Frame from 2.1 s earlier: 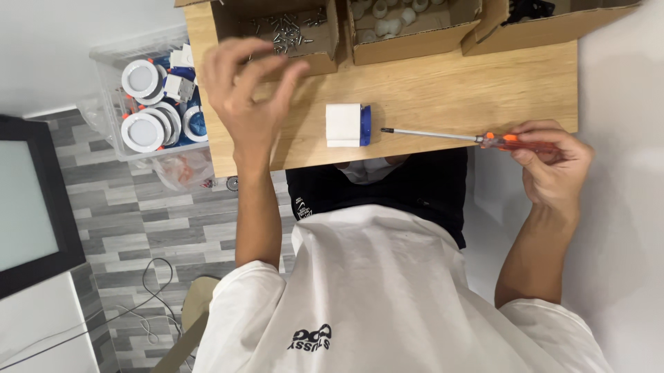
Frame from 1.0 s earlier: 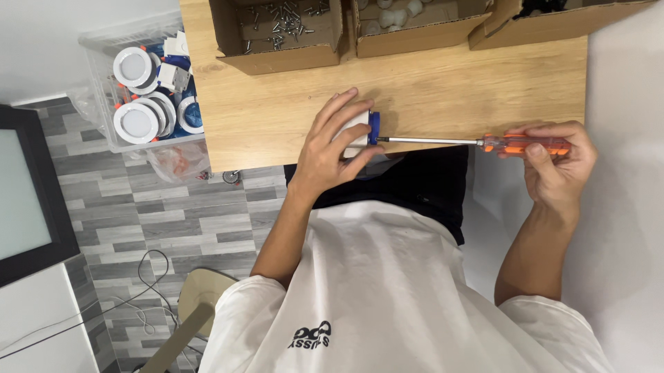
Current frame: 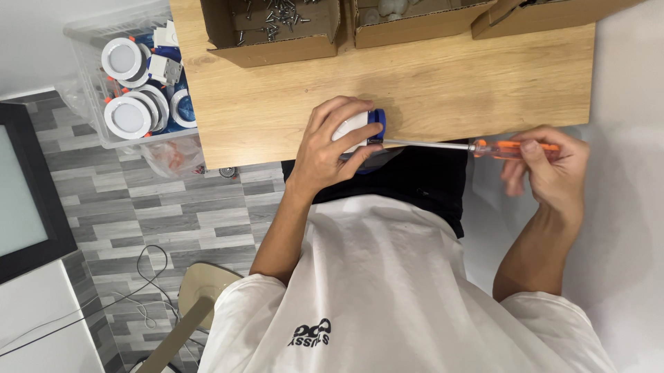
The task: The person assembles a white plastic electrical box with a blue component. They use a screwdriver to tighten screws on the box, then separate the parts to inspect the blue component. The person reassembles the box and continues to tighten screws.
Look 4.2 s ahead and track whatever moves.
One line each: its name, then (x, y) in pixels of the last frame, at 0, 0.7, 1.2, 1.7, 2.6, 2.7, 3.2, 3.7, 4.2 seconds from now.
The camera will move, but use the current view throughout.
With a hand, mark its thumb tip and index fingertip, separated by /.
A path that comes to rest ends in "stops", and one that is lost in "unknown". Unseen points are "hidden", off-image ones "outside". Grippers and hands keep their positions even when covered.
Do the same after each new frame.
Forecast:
left hand: (381, 143)/(379, 128) (380, 143)/(378, 128) (380, 142)/(378, 127) (379, 142)/(378, 128) (380, 142)/(375, 131) (380, 141)/(375, 131) (380, 142)/(376, 130) (379, 142)/(375, 131) (364, 141)/(375, 130)
right hand: (525, 139)/(508, 150) (504, 162)/(513, 141) (510, 145)/(506, 136) (511, 136)/(504, 134) (497, 155)/(517, 138) (493, 163)/(512, 134) (505, 151)/(518, 138) (510, 145)/(512, 139) (514, 138)/(504, 137)

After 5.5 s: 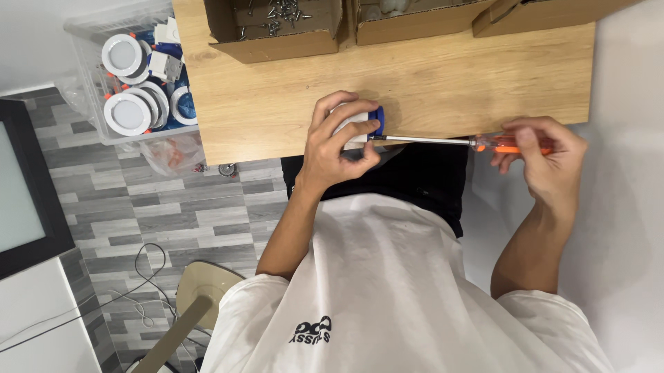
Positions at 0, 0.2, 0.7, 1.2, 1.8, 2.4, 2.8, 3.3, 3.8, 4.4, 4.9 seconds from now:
orange-handled screwdriver: (471, 142) (473, 140) (478, 144) (488, 145) (498, 132) (487, 128) (484, 127) (473, 138) stops
left hand: (367, 134)/(376, 127) (368, 135)/(375, 128) (373, 136)/(377, 133) (383, 135)/(378, 141) (290, 23)/(272, 43) (385, 133)/(366, 101) (389, 139)/(363, 119) (382, 141)/(374, 122) stops
right hand: (519, 128)/(509, 130) (512, 139)/(514, 133) (509, 162)/(529, 151) (534, 151)/(537, 142) (553, 146)/(550, 132) (531, 144)/(543, 127) (537, 144)/(539, 125) (526, 148)/(524, 130) (524, 146)/(520, 129) stops

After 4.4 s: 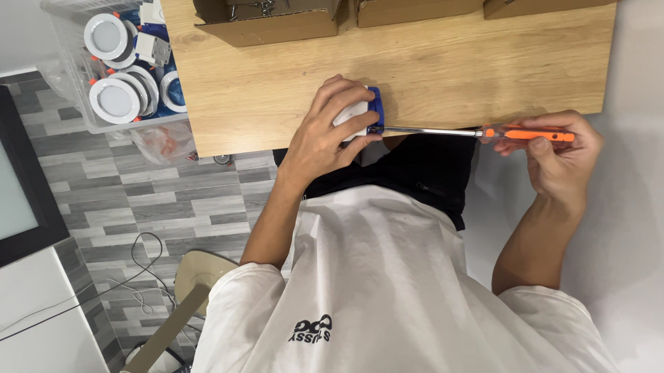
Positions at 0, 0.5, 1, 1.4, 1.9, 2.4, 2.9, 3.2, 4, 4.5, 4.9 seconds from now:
right hand: (536, 141)/(528, 126) (536, 138)/(527, 126) (538, 136)/(526, 126) (541, 132)/(529, 124) (541, 131)/(527, 126) (548, 121)/(529, 128) (514, 141)/(517, 139) (502, 154)/(517, 138) (506, 150)/(516, 141) (517, 135)/(521, 125) (522, 122)/(509, 119)

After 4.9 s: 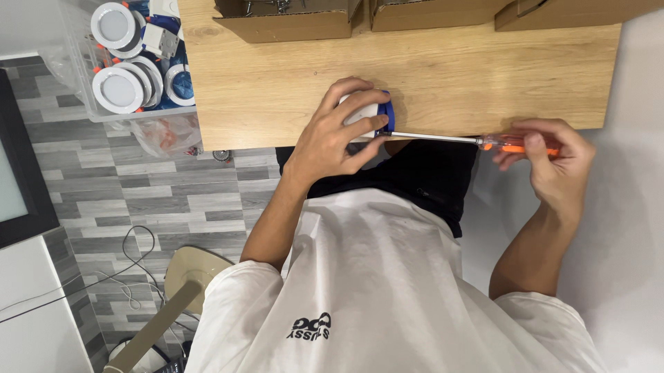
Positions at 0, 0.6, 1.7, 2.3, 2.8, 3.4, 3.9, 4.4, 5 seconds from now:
orange-handled screwdriver: (476, 141) (477, 141) (480, 141) (480, 142) (481, 141) (484, 139) (499, 145) (511, 100) (483, 84)
white plastic electrical box: (361, 115) (361, 116) (361, 117) (360, 118) (361, 117) (361, 117) (360, 116) (366, 117) (378, 112)
left hand: (388, 132)/(386, 123) (375, 133)/(384, 124) (372, 135)/(382, 127) (371, 135)/(382, 128) (372, 133)/(383, 127) (375, 131)/(383, 127) (383, 128)/(381, 132) (337, 59)/(333, 54) (412, 134)/(398, 71)
right hand: (528, 131)/(515, 127) (521, 145)/(521, 128) (506, 158)/(528, 140) (514, 156)/(535, 136) (530, 146)/(541, 132) (535, 141)/(541, 133) (549, 160)/(561, 154) (554, 122)/(564, 119) (515, 99)/(517, 98)

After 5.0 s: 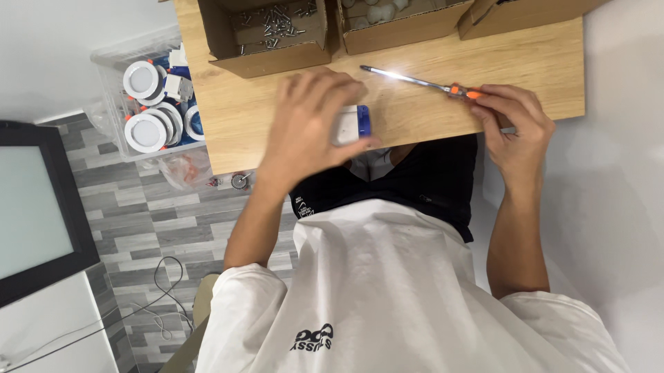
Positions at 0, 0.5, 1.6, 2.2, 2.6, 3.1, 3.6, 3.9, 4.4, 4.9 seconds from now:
orange-handled screwdriver: (446, 89) (447, 87) (440, 86) (440, 86) (440, 86) (440, 86) (440, 86) (440, 86) (437, 85) (417, 162)
blue socket component with black core: (364, 121) (355, 117) (331, 137) (357, 163) (364, 168) (337, 170) (322, 154) (322, 152) (332, 154) (341, 155)
left hand: (378, 140)/(359, 87) (372, 143)/(360, 94) (321, 153)/(341, 105) (331, 167)/(365, 137) (354, 184)/(376, 151) (334, 201)/(330, 157) (307, 172)/(309, 139) (300, 163)/(313, 138) (302, 137)/(337, 133) (313, 141)/(342, 132)
right hand: (478, 99)/(478, 98) (476, 100)/(476, 96) (412, 145)/(429, 122) (380, 160)/(374, 144) (384, 159)/(383, 161) (404, 171)/(402, 174) outside (536, 32)/(531, 30) (428, 85)/(429, 77) (420, 168)/(406, 153)

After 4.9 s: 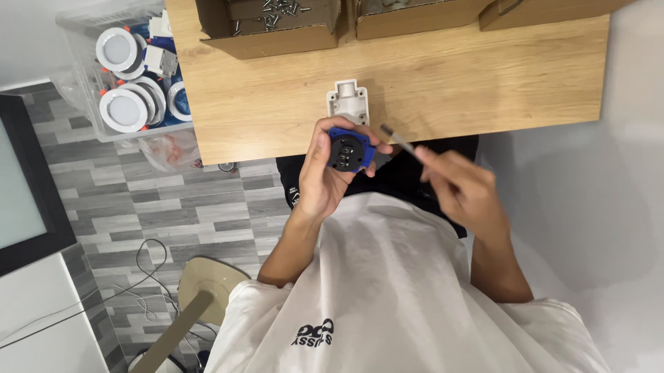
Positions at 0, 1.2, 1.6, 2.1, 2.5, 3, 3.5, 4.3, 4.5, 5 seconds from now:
orange-handled screwdriver: (427, 162) (413, 186) (412, 185) (411, 196) (414, 193) (415, 203) (424, 189) (463, 98) (454, 119) (451, 123)
blue socket component with black core: (349, 151) (343, 160) (339, 157) (340, 162) (330, 161) (345, 172) (309, 172) (291, 208) (306, 208) (351, 212)
left hand: (319, 135)/(350, 127) (332, 149)/(348, 137) (325, 149)/(342, 132) (333, 151)/(348, 143) (315, 151)/(335, 139) (338, 165)/(355, 151) (278, 169)/(303, 150) (291, 233)/(279, 191) (305, 232)/(290, 188) (356, 232)/(345, 190)
right hand: (430, 167)/(417, 152) (413, 187)/(392, 177) (410, 182)/(390, 178) (400, 192)/(382, 183) (411, 187)/(390, 183) (408, 199)/(389, 192) (420, 187)/(402, 170) (448, 86)/(442, 83) (444, 114)/(443, 109) (355, 238)/(362, 198)

